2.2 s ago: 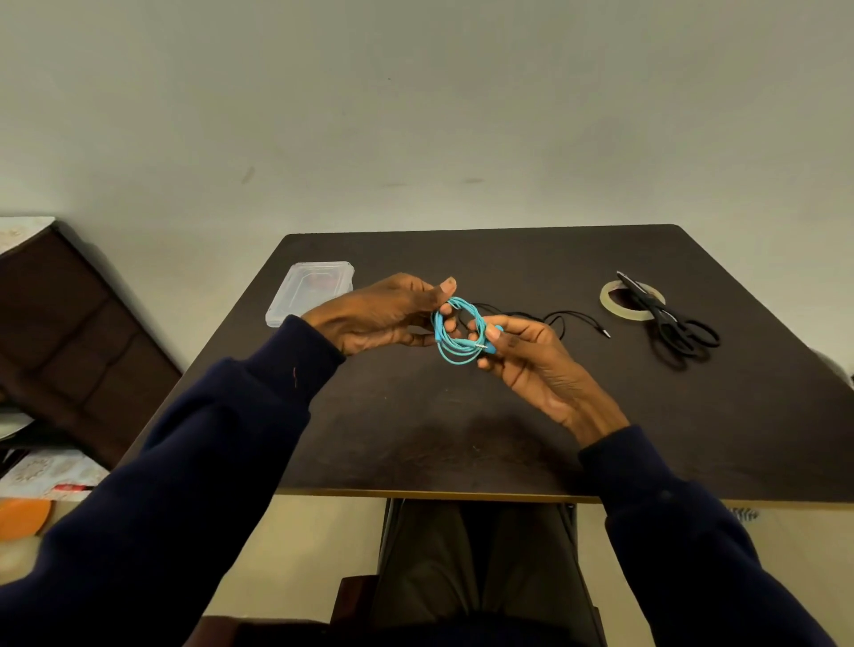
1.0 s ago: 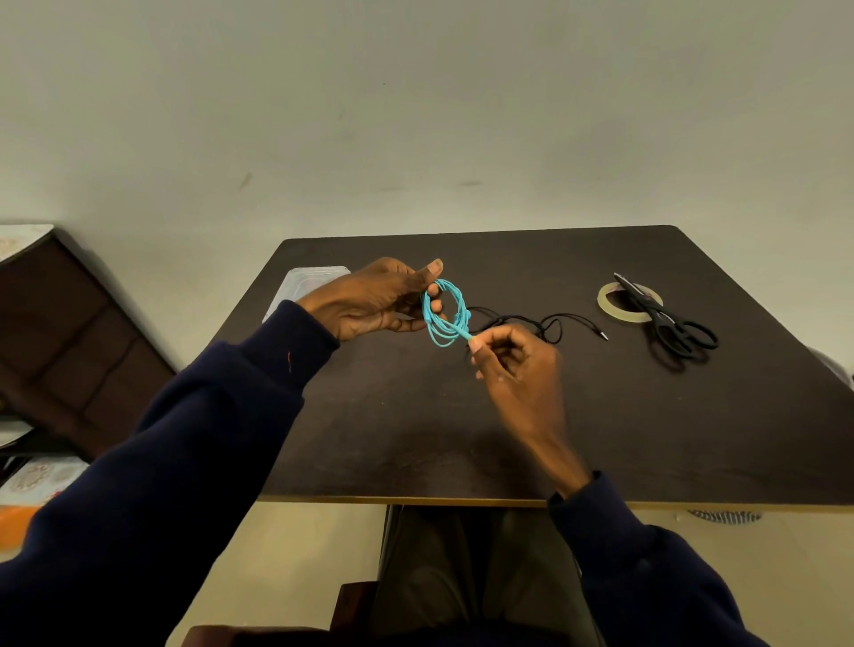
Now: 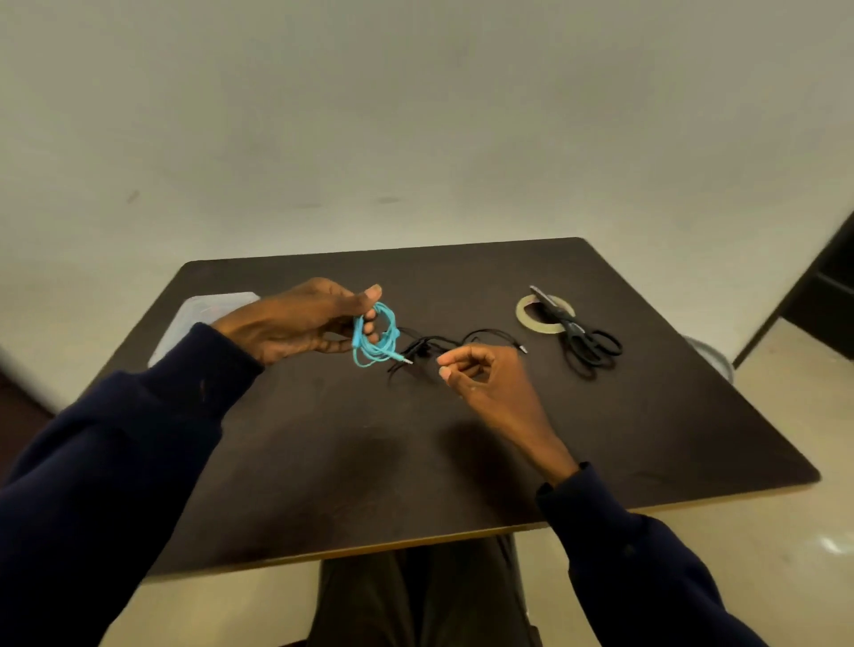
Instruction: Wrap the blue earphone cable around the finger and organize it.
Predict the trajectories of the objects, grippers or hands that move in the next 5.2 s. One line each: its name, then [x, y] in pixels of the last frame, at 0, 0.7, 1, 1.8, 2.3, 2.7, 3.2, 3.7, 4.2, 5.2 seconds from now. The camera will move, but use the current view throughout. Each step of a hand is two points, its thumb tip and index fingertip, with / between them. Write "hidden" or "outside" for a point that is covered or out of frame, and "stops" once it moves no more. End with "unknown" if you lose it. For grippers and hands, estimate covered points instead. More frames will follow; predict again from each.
blue earphones: [376, 335] [413, 342] [409, 390] [405, 431] [407, 434] [410, 431] [402, 440] [409, 439] [412, 438] [415, 426]
left hand: [382, 288]/[375, 323] [407, 308]/[410, 337] [402, 352]/[409, 384] [406, 406]/[407, 410] [400, 411]/[402, 389] [403, 410]/[410, 384] [398, 439]/[409, 398] [403, 444]/[419, 401] [406, 455]/[417, 391] [397, 432]/[399, 390]
right hand: [444, 368]/[440, 362] [498, 332]/[492, 323] [422, 389]/[420, 375] [419, 422]/[417, 421] [422, 420]/[420, 413] [442, 414]/[436, 402] [425, 453]/[423, 425] [426, 445]/[421, 435] [436, 468]/[432, 450] [437, 464]/[434, 448]

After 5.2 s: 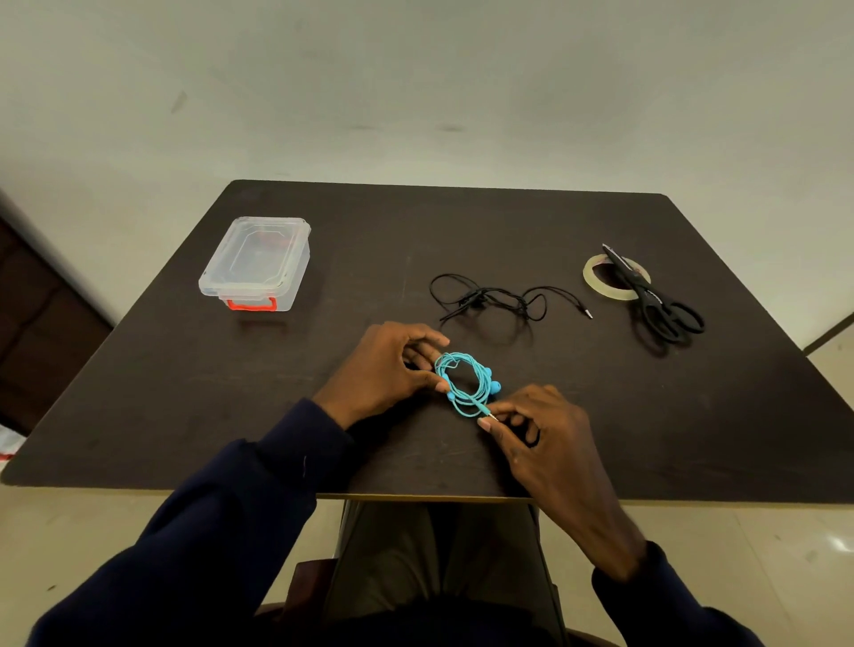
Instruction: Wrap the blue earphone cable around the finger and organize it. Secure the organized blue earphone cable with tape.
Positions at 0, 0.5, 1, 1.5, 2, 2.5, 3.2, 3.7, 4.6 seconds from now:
blue earphones: [466, 384] [472, 375] [472, 372] [471, 365] [465, 368] [462, 376] stops
roll of tape: [617, 276] [617, 276] [617, 276] [617, 276] [617, 276] [617, 276] [617, 276] [617, 276] [585, 262]
black scissors: [654, 297] [654, 297] [654, 297] [654, 297] [654, 297] [654, 297] [654, 297] [655, 299] [635, 341]
left hand: [443, 387]/[449, 343] [461, 379]/[450, 347] [462, 392]/[460, 335] [466, 376]/[460, 343] [459, 385]/[451, 323] [444, 399]/[446, 333] [457, 278]/[462, 269] [511, 238]/[518, 237] [473, 266]/[478, 254]
right hand: [484, 426]/[483, 409] [490, 413]/[491, 398] [494, 401]/[501, 379] [497, 394]/[496, 386] [504, 395]/[509, 382] [505, 394]/[508, 367] [576, 331]/[572, 315] [633, 311]/[650, 294] [600, 276]/[593, 262]

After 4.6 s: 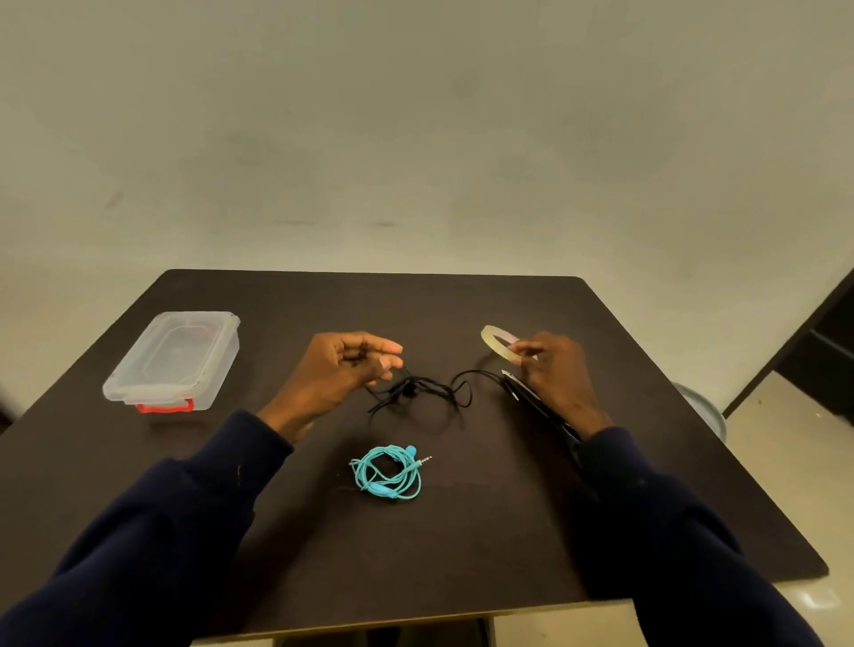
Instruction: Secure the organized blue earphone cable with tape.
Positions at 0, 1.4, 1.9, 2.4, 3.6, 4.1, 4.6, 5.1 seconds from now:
roll of tape: [506, 345] [343, 407] [340, 396] [345, 377] [318, 388] [310, 384] [312, 386] [305, 387]
left hand: [391, 361]/[397, 348] [319, 398]/[344, 398] [321, 392]/[339, 396] [316, 360]/[338, 373] [292, 355]/[314, 381] [284, 352]/[304, 377] [288, 355]/[314, 376] [288, 355]/[297, 387]
right hand: [521, 359]/[513, 346] [346, 393]/[343, 435] [344, 401]/[334, 425] [332, 394]/[324, 401] [325, 401]/[303, 421] [320, 397]/[297, 418] [304, 398]/[291, 414] [311, 376]/[314, 412]

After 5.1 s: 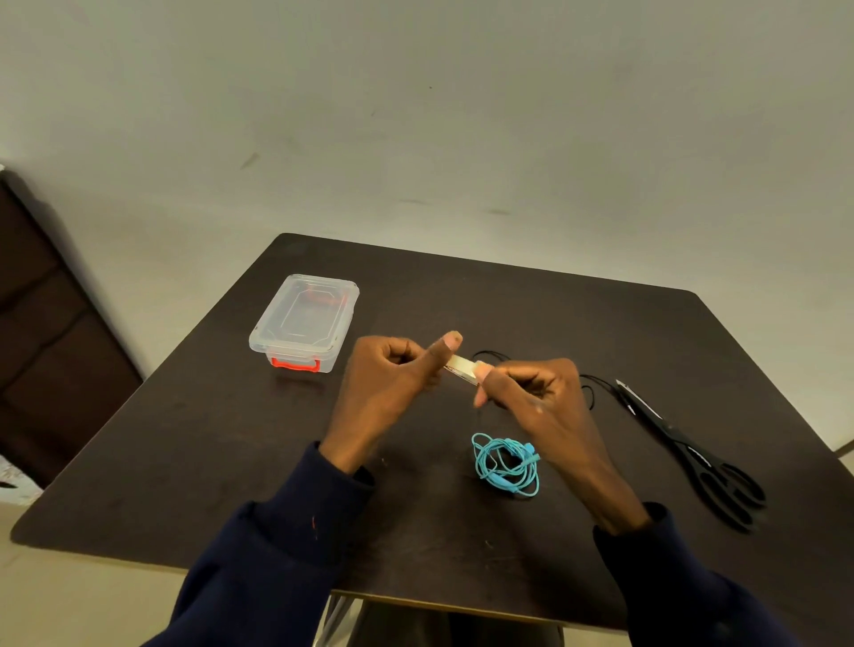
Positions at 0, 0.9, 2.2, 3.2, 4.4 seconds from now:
left hand: [458, 337]/[449, 368] [453, 361]/[453, 341] [442, 354]/[435, 322] [454, 375]/[459, 371] [453, 356]/[449, 330]
right hand: [481, 362]/[474, 397] [490, 370]/[468, 383] [488, 363]/[462, 368] [497, 360]/[468, 357] [503, 367]/[477, 368]

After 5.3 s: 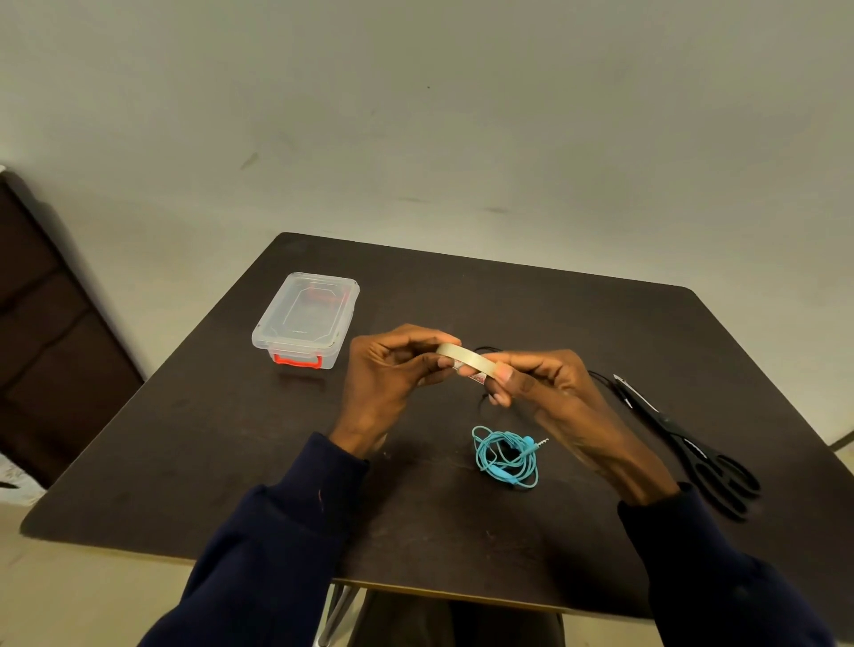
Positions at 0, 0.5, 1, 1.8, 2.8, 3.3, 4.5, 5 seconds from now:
roll of tape: [471, 367] [473, 371] [475, 370] [473, 368] [476, 376] [476, 377] [481, 343] [473, 351]
left hand: [447, 355]/[448, 337] [448, 362]/[448, 345] [464, 361]/[465, 334] [447, 359]/[447, 336] [450, 355]/[448, 334] [449, 355]/[447, 335] [467, 345]/[462, 311] [454, 341]/[448, 327]
right hand: [496, 367]/[463, 360] [503, 383]/[468, 352] [491, 365]/[472, 365] [500, 370]/[478, 349] [495, 370]/[468, 349] [509, 382]/[469, 355] [484, 372]/[470, 347] [459, 384]/[454, 356]

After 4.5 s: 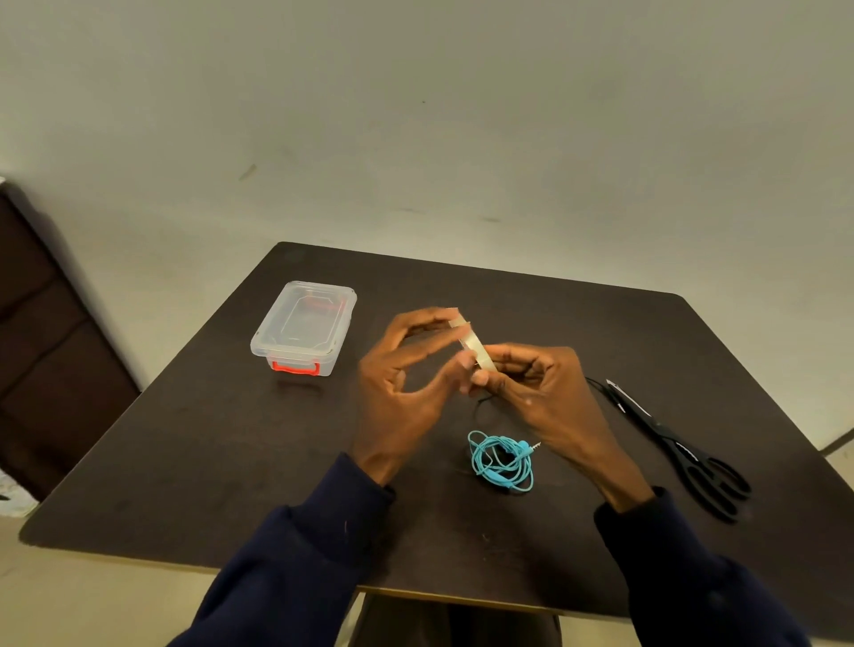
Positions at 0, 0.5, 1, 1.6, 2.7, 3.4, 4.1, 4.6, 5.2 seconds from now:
roll of tape: [475, 348] [467, 357] [500, 371] [536, 407] [538, 411] [502, 393] [473, 399] [454, 398] [451, 395]
black scissors: [678, 450] [678, 450] [678, 450] [678, 450] [674, 445] [641, 425] [570, 393] [543, 385] [556, 412]
left hand: [462, 351]/[456, 318] [449, 347]/[443, 333] [435, 328]/[444, 332] [500, 373]/[476, 352] [554, 339]/[543, 310] [518, 324]/[508, 298] [484, 333]/[478, 311] [462, 333]/[460, 317] [458, 331]/[454, 312]
right hand: [478, 376]/[465, 353] [455, 388]/[449, 362] [479, 378]/[478, 367] [511, 420]/[502, 391] [665, 460]/[676, 441] [627, 428]/[636, 422] [567, 380]/[549, 375] [567, 408]/[533, 377] [573, 461]/[554, 390]

